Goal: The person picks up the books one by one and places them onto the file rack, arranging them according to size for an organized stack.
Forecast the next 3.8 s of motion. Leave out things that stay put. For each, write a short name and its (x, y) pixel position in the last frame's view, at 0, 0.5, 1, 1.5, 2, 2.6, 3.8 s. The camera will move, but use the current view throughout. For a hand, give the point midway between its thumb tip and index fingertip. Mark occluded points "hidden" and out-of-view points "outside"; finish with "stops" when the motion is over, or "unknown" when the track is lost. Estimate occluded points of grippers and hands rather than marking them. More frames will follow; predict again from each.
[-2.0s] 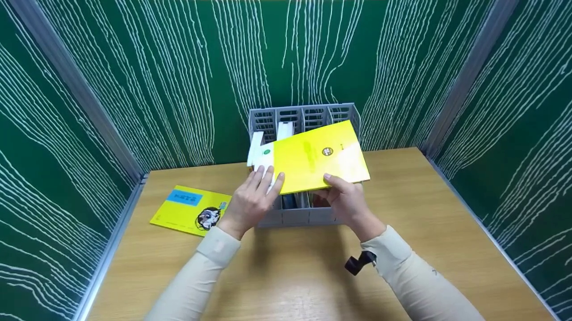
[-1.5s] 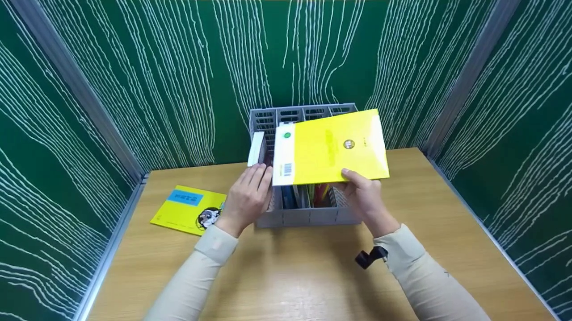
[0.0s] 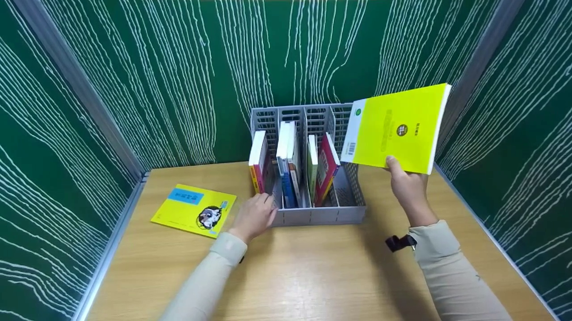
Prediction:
yellow book with white band and green dot: (393, 130) (371, 144) (356, 154) (348, 158) (344, 161) stops
left hand: (288, 202) (289, 207) (287, 208) (283, 209) (284, 209) (284, 210) (269, 201)
right hand: (406, 147) (385, 158) (368, 168) (359, 170) (354, 171) stops

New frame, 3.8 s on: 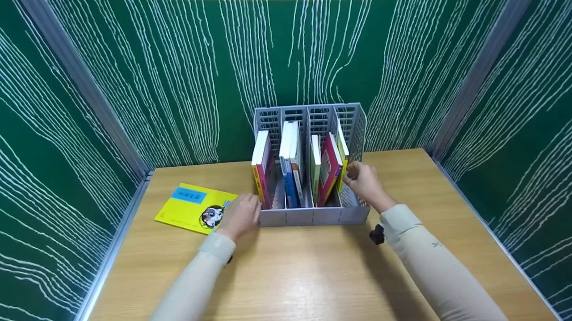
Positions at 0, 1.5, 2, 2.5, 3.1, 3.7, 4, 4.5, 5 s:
yellow book with blue title label and cartoon: (198, 209) (198, 209) (197, 209) (206, 207) (215, 207) (218, 204) (219, 200) (219, 183) (215, 163)
right hand: (356, 173) (342, 206) (342, 208) (343, 208) (342, 208) (343, 208) (343, 208) (343, 203) (345, 191)

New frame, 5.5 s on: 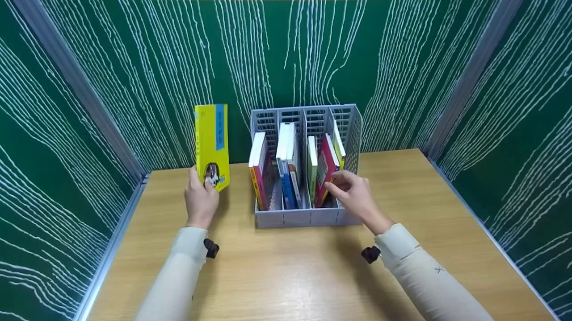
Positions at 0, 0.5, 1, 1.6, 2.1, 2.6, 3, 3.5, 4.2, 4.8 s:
yellow book with blue title label and cartoon: (212, 147) (237, 132) (284, 135) (311, 157) (321, 155) (347, 144) (376, 137) (405, 130) (376, 140) (357, 148)
left hand: (218, 170) (234, 162) (269, 165) (299, 177) (306, 176) (291, 170) (285, 178) (283, 190) (287, 205) (287, 208)
right hand: (338, 180) (332, 170) (326, 166) (327, 164) (341, 162) (369, 153) (392, 144) (409, 140) (383, 152) (366, 157)

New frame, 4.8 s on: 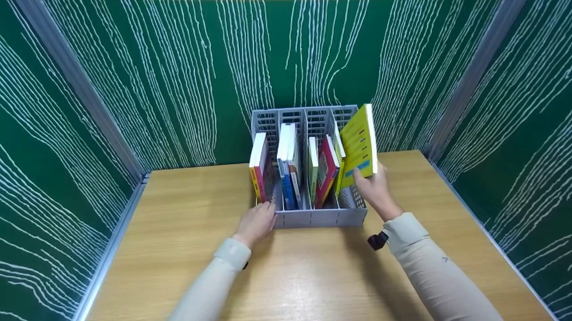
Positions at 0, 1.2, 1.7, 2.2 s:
yellow book with blue title label and cartoon: (357, 149) (345, 164) stops
right hand: (367, 158) (353, 173) stops

